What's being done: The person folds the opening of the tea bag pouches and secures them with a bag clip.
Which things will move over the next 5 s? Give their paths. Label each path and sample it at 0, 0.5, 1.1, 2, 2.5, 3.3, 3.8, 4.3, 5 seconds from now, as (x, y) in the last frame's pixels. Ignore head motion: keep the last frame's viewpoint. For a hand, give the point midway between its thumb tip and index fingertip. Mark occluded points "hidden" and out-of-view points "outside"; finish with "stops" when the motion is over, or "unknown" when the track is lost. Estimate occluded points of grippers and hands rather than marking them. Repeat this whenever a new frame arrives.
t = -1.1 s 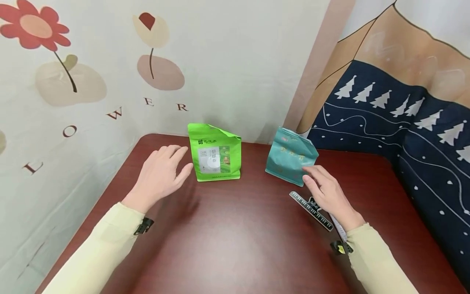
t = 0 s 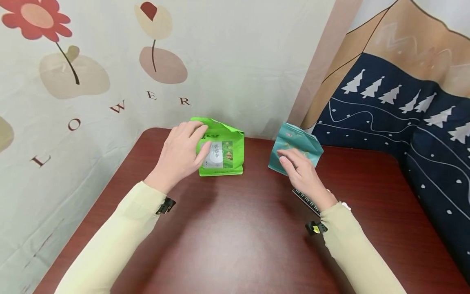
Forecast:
left hand: (200, 134) (207, 127) (215, 127) (220, 128) stops
right hand: (273, 156) (264, 151) (252, 145) (239, 137) (235, 138) (232, 136) stops

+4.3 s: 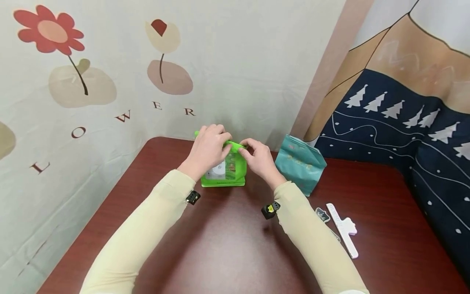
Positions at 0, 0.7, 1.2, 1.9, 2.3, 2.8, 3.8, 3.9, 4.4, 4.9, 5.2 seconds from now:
right hand: (232, 147) (232, 149) (233, 150) (230, 150) (231, 151) (232, 153) (244, 158) (246, 158) (257, 165) (268, 173) (273, 177)

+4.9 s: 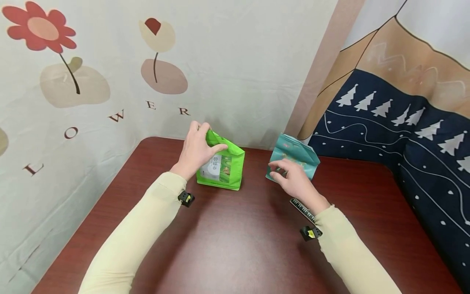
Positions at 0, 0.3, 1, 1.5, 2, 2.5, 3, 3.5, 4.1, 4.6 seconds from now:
right hand: (264, 171) (268, 175) (277, 183) (283, 188) (292, 194) (299, 200) (304, 206) (307, 210) stops

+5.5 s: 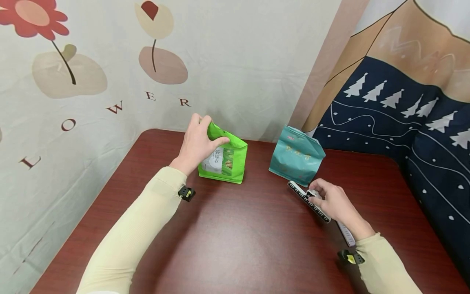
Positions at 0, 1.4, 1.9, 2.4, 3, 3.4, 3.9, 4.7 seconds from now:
piano-key pattern bag clip: (309, 201) (304, 193) (302, 189) (297, 185) (292, 178) (288, 175) (284, 172) (277, 167)
right hand: (304, 195) (299, 187) (297, 183) (293, 180) (288, 174) (285, 170) (280, 166) (273, 161)

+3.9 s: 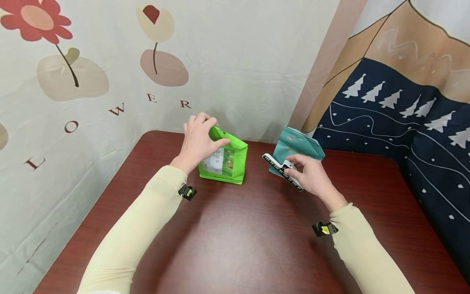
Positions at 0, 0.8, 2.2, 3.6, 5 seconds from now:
piano-key pattern bag clip: (283, 171) (277, 167) (266, 155) (261, 152) (255, 152)
right hand: (280, 166) (273, 162) (264, 153) (258, 149) (252, 148)

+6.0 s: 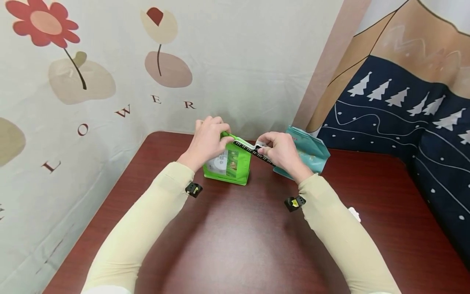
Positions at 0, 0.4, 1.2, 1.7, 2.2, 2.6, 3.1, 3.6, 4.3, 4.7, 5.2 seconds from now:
piano-key pattern bag clip: (255, 151) (253, 150) (252, 150) (251, 149) (250, 149) (248, 148) (245, 146) (243, 145) (242, 144) stops
left hand: (225, 138) (226, 138) (221, 134) (218, 132) (219, 132) (219, 132) (219, 132) (217, 130) (216, 128) stops
right hand: (252, 147) (250, 146) (249, 145) (249, 145) (247, 144) (245, 144) (242, 142) (242, 141) (240, 140) stops

